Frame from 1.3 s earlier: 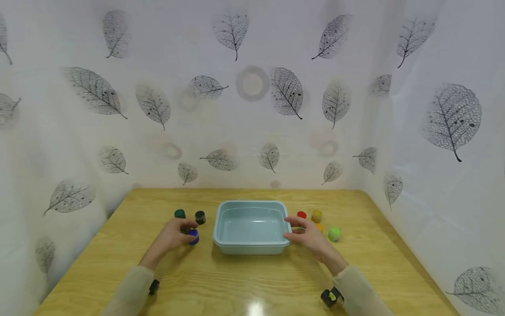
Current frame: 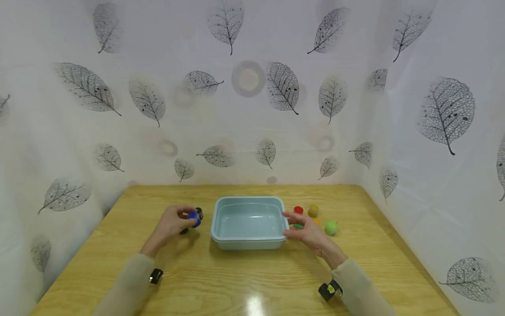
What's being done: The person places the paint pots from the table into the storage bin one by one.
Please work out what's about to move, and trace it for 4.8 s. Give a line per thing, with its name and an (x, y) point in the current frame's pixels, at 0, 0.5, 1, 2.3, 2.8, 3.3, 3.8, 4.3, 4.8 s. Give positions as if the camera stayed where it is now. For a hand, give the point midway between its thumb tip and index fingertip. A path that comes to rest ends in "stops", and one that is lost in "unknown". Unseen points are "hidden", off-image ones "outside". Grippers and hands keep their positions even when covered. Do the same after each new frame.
blue paint pot: (194, 219) (205, 208) (226, 202) (263, 209) (268, 213) (270, 216) stops
left hand: (196, 217) (206, 205) (228, 200) (266, 209) (271, 213) stops

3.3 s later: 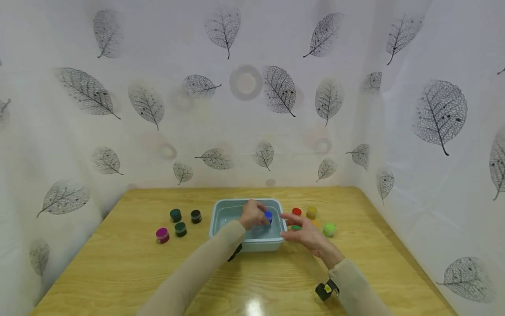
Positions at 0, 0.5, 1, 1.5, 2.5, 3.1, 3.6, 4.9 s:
left hand: (267, 219) (266, 220) (268, 218) (268, 216) (249, 201) (231, 199) (212, 204) (182, 226)

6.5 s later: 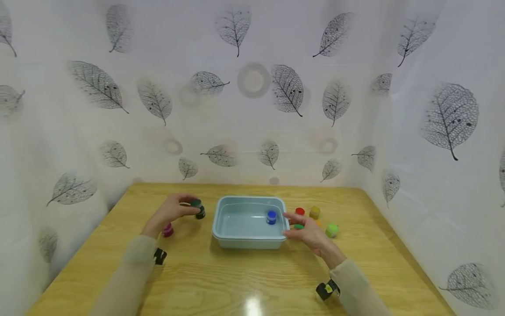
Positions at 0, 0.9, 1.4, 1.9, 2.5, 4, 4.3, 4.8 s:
dark green paint pot: (196, 206) (221, 202) (235, 206) (248, 214) (259, 218) (269, 226) stops
left hand: (199, 205) (222, 201) (236, 206) (250, 215) (260, 219) (269, 227) stops

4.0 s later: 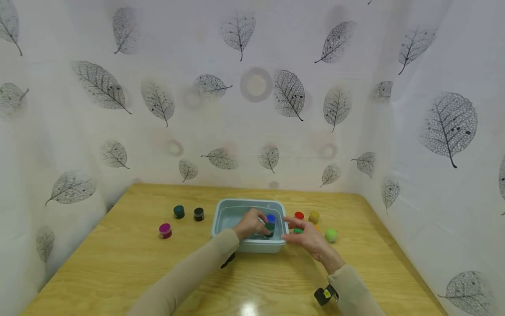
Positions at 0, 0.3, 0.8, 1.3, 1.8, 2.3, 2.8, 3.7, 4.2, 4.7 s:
left hand: (268, 231) (269, 230) (269, 230) (269, 228) (272, 218) (254, 208) (237, 202) (206, 203) (201, 208) (200, 213)

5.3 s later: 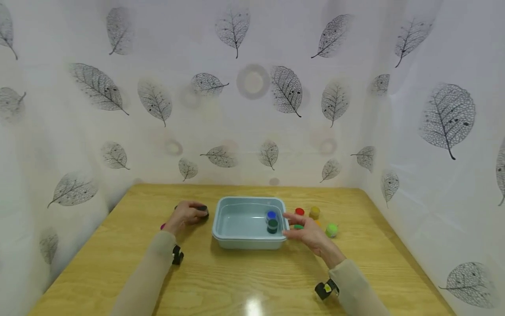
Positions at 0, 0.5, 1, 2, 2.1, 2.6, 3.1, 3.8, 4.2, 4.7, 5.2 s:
black paint pot: (203, 212) (204, 203) (208, 197) (230, 200) (233, 201) (243, 206) (252, 211) (256, 218) (257, 219) stops
left hand: (204, 211) (206, 201) (210, 196) (233, 199) (236, 200) (246, 205) (255, 211) (259, 219) stops

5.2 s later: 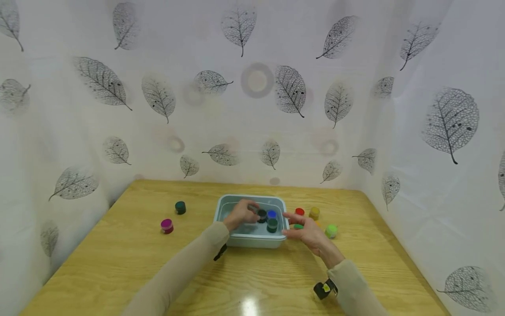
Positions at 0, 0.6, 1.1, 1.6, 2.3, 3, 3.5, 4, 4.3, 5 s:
magenta paint pot: (166, 226) (166, 226) (166, 226) (166, 226) (166, 226) (166, 226) (166, 226) (167, 226) (166, 226) (177, 216)
left hand: (259, 214) (257, 199) (248, 199) (236, 198) (215, 200) (187, 210) (173, 220) (169, 227) (168, 228) (179, 217)

